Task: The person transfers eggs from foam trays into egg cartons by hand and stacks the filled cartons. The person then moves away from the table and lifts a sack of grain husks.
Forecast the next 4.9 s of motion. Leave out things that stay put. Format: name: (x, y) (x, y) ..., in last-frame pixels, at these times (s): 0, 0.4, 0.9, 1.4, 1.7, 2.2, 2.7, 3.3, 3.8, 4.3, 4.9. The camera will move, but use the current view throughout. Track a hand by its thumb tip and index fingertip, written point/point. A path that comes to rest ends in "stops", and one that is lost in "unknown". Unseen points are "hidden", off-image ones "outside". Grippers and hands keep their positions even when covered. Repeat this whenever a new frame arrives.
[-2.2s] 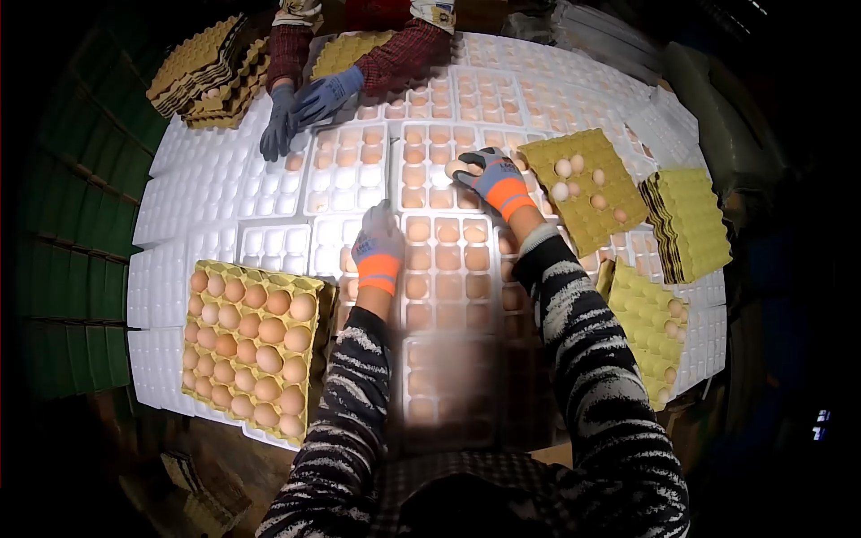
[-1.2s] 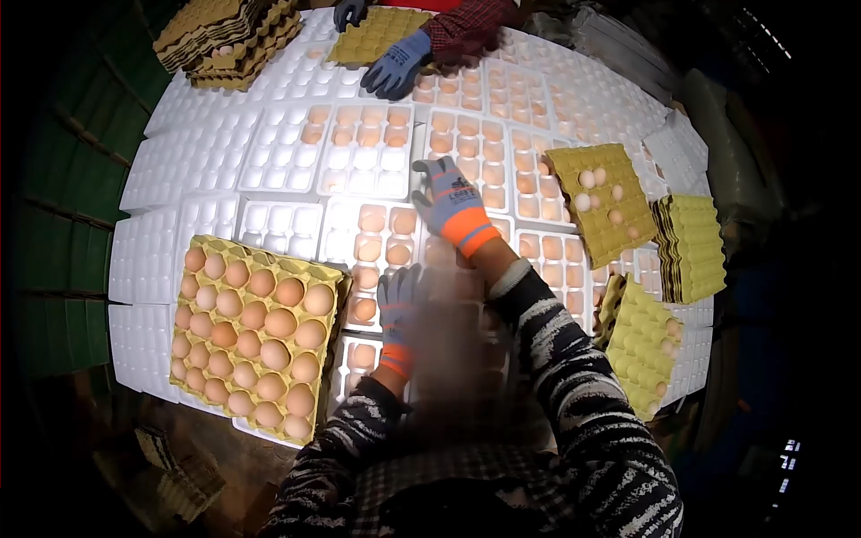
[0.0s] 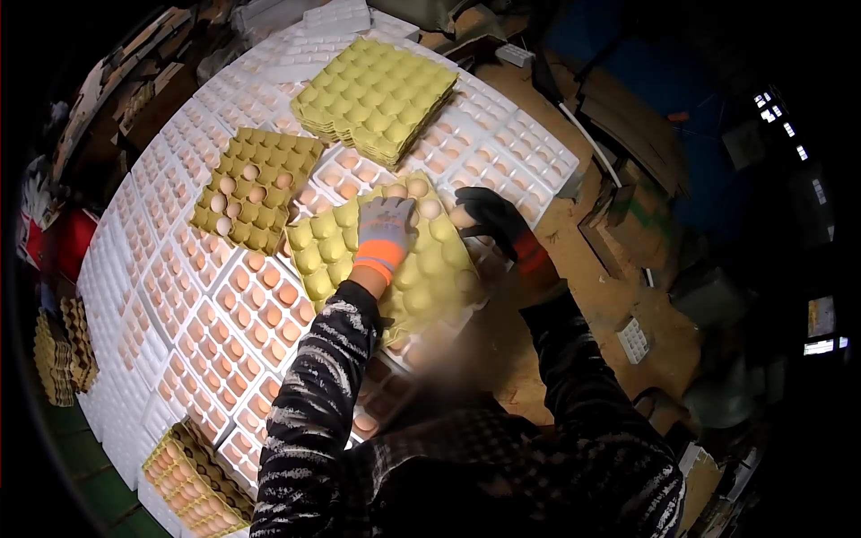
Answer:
yellow pulp egg tray: (383, 258) (383, 258) (383, 258) (383, 258) (383, 258) (383, 258) (376, 260) (391, 252) (396, 168) (371, 88) (368, 91)
handful of eggs: (461, 215) (472, 205) (463, 278) (173, 371) (155, 350) (136, 341) hidden hidden hidden hidden hidden
handful of eggs: (397, 194) (398, 189) (232, 291) (137, 372) (139, 380) (130, 339) (135, 348) hidden hidden hidden hidden
left hand: (418, 233)/(411, 202) (403, 204)/(389, 178) (416, 184)/(411, 174) (142, 375)/(132, 364) (145, 384)/(140, 372) (132, 340)/(126, 328) (137, 360)/(128, 346) (142, 353)/(135, 344) (216, 366)/(197, 330) (310, 374)/(287, 345) (335, 312)/(311, 296)
right hand: (473, 210)/(462, 199) (469, 220)/(459, 194) (473, 287)/(466, 262) (182, 383)/(170, 362) (158, 354)/(151, 343) (142, 351)/(134, 339) (269, 321)/(249, 287) (340, 326)/(333, 291) (391, 300)/(366, 261) (359, 140)/(345, 99) (375, 152)/(379, 113)

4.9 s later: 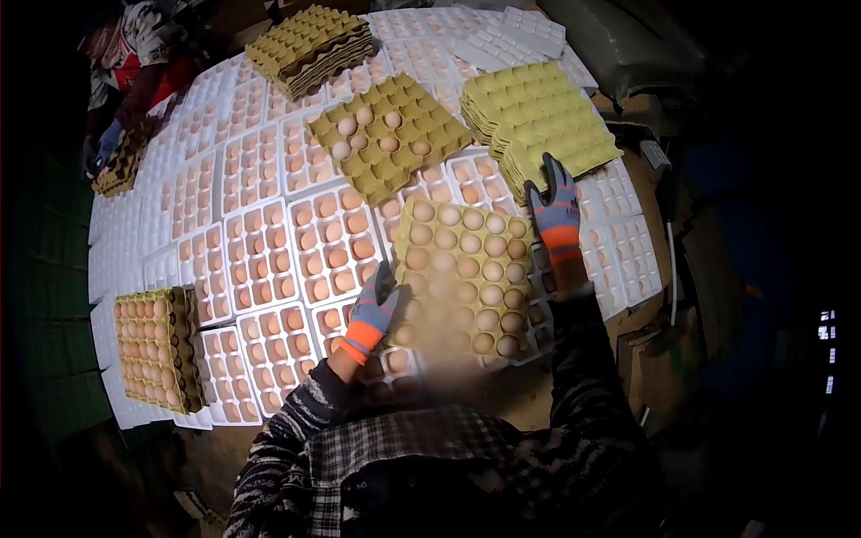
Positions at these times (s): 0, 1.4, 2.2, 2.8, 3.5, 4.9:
yellow pulp tray full of eggs: (460, 280) (238, 347) (251, 337) stops
handful of eggs: hidden hidden (144, 396) (145, 393) (136, 371) (145, 412)
handful of eggs: hidden hidden (164, 345) (159, 381) (154, 405) (157, 416)
left hand: (400, 294)/(386, 265) (152, 410)/(145, 390) (151, 406)/(138, 389) (149, 400)/(144, 383) (138, 393)/(134, 374) (135, 397)/(127, 381)
right hand: (525, 185)/(548, 154) (167, 363)/(156, 340) (162, 352)/(156, 318) (153, 391)/(153, 372) (151, 411)/(151, 386) (163, 425)/(155, 414)

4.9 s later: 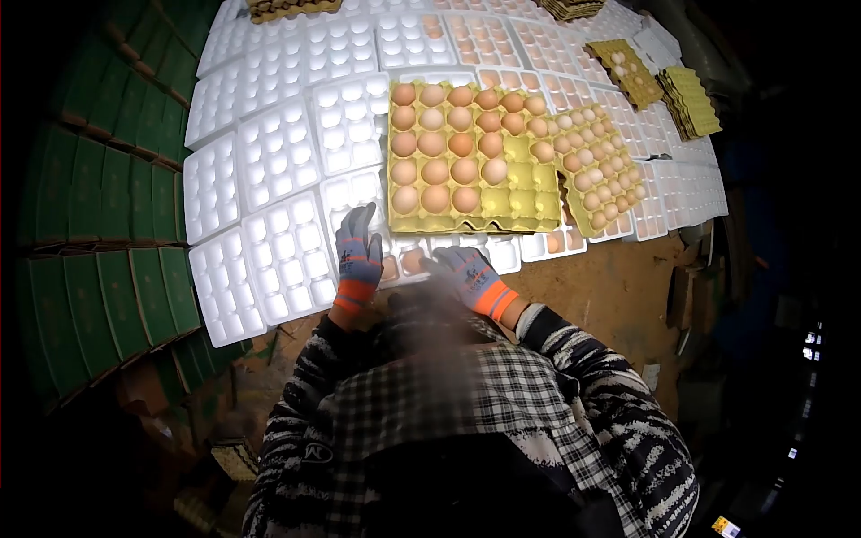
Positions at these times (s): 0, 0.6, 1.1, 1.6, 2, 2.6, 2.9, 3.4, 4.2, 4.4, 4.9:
handful of eggs: (404, 199) (396, 202) (368, 162) (330, 160) (277, 311) (318, 292) (318, 292) hidden hidden hidden hidden
handful of eggs: (465, 199) (483, 187) (495, 140) (416, 190) (327, 290) (305, 270) hidden hidden hidden hidden hidden
handful of eggs: hidden hidden hidden hidden (435, 197) (435, 197) (434, 198) (436, 141) (429, 136) (343, 208) (288, 250)
handful of eggs: hidden hidden hidden hidden hidden (400, 116) (400, 116) (390, 100) (427, 87) (353, 79) (255, 249)
left hand: (379, 238)/(372, 207) (410, 217)/(412, 192) (389, 161)/(380, 135) (344, 174)/(334, 138) (268, 321)/(264, 298) (296, 272)/(293, 237) (317, 222)/(317, 182) (398, 106)/(396, 90) (427, 101)/(428, 80) (349, 85)/(345, 68) (252, 250)/(248, 226)
right hand: (441, 278)/(430, 260) (495, 197)/(492, 164) (512, 144)/(492, 114) (430, 209)/(406, 183) (325, 298)/(309, 283) (296, 276)/(285, 259) (429, 209)/(413, 179) (436, 153)/(428, 129) (419, 153)/(419, 119) (329, 244)/(322, 209) (277, 255)/(270, 246)

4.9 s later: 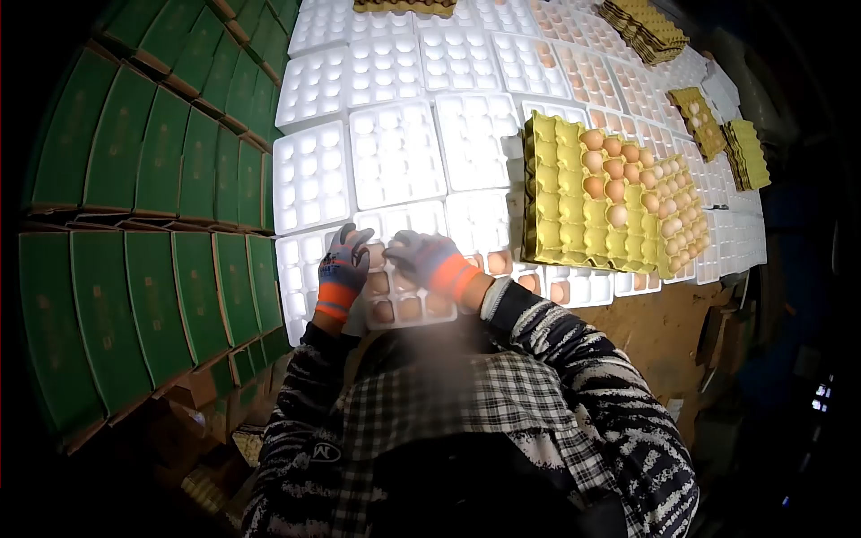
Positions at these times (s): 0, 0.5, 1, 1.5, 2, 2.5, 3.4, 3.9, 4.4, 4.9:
handful of eggs: (373, 254) (427, 224) hidden hidden hidden hidden hidden hidden hidden hidden
handful of eggs: hidden (612, 185) (630, 183) (612, 159) (603, 133) (315, 340) (315, 305) hidden hidden hidden
handful of eggs: (618, 215) (618, 215) (645, 212) (661, 181) (627, 168) (352, 322) (328, 308) hidden hidden hidden
handful of eggs: hidden hidden hidden hidden hidden hidden hidden (643, 154) (621, 136) (644, 146)
handful of eggs: hidden hidden hidden hidden hidden hidden hidden (656, 181) (655, 180) (653, 158)
left hand: (368, 254)/(368, 228) (411, 226)/(413, 199) (607, 207)/(616, 173) (600, 174)/(600, 146) (602, 148)/(601, 118) (326, 345)/(310, 323) (304, 291)/(299, 269) (567, 200)/(577, 162) (621, 140)/(625, 122) (635, 156)/(640, 135)
right hand: (400, 265)/(392, 253) (501, 233)/(492, 206) (649, 222)/(650, 201) (662, 190)/(659, 164) (629, 183)/(630, 156) (364, 331)/(346, 324) (354, 296)/(335, 274) (658, 220)/(652, 202) (652, 195)/(653, 173) (647, 171)/(648, 152)

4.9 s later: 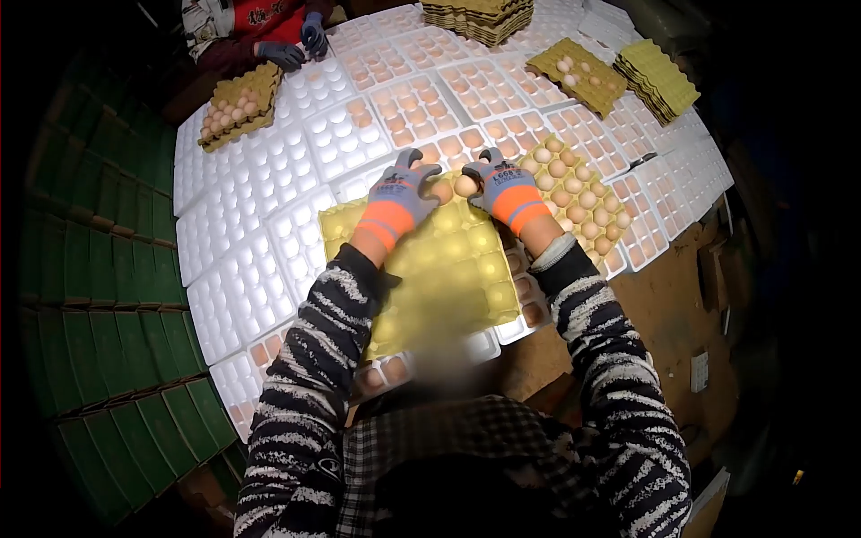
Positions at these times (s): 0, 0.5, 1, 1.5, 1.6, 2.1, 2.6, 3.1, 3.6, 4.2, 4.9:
yellow pulp egg tray: (424, 264) (424, 264) (424, 264) (424, 264) (424, 264) (466, 239) (662, 189) (658, 208) stops
handful of eggs: (433, 186) (238, 333) (225, 400) hidden hidden hidden hidden hidden hidden hidden hidden
handful of eggs: (470, 183) (275, 365) (230, 377) (206, 386) (203, 388) hidden hidden hidden hidden hidden hidden
handful of eggs: hidden hidden hidden hidden hidden hidden (382, 341) (374, 343) (365, 319) (310, 303) (296, 331)
handful of eggs: hidden hidden hidden hidden hidden hidden hidden (408, 328) (394, 312) (390, 282) (328, 344)
left hand: (434, 200)/(436, 169) (263, 336)/(242, 312) (234, 399)/(219, 385) (228, 370)/(223, 355) (224, 375)/(217, 360) (224, 363)/(214, 347) (357, 352)/(347, 323) (381, 354)/(373, 327) (375, 335)/(365, 300) (322, 313)/(310, 286) (298, 332)/(285, 305)
right hand: (470, 200)/(469, 174) (296, 376)/(274, 344) (239, 387)/(230, 373) (223, 386)/(208, 370) (233, 375)/(210, 352) (434, 356)/(432, 319) (656, 228)/(660, 205) (414, 347)/(400, 326) (405, 320)/(391, 292) (399, 283)/(393, 271) (332, 342)/(330, 332)

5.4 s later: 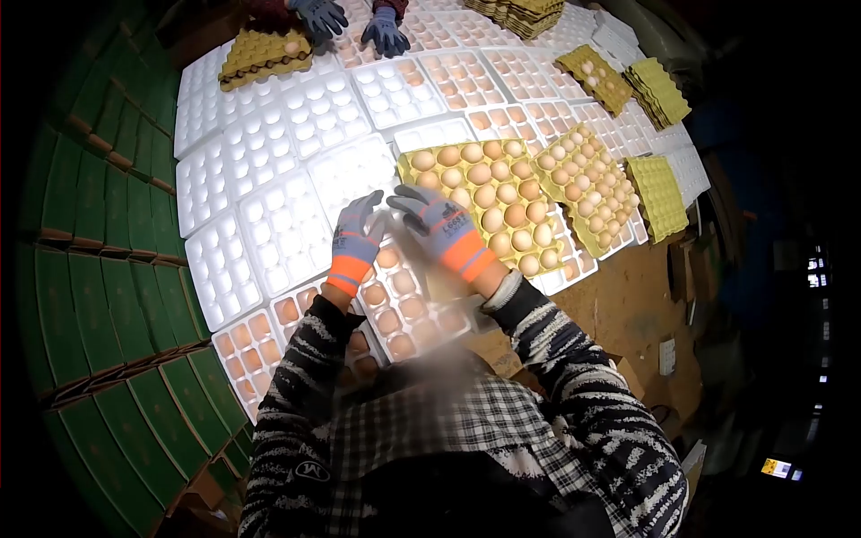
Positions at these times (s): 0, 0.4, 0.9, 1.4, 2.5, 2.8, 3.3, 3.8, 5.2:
handful of eggs: hidden (418, 196) (398, 162) (331, 192) (337, 200) stops
handful of eggs: hidden (476, 189) (491, 143) (401, 163) (357, 178) stops
handful of eggs: hidden hidden hidden hidden (510, 259) (508, 266) (505, 238) (499, 215) (289, 252)
handful of eggs: hidden hidden hidden hidden (533, 252) (539, 257) (548, 235) (577, 208) (298, 239)
left hand: (383, 219)/(380, 194) (428, 205)/(426, 181) (414, 167)/(409, 136) (345, 195)/(331, 175) (430, 229)/(432, 200) (515, 286)/(517, 259) (510, 249)/(500, 224) (501, 236)/(493, 206) (291, 234)/(291, 217)
right hand: (404, 223)/(393, 201) (477, 198)/(481, 174) (488, 156)/(479, 128) (410, 174)/(400, 151) (544, 212)/(532, 187) (539, 278)/(532, 256) (541, 242)/(536, 223) (565, 221)/(549, 190) (301, 234)/(293, 224)

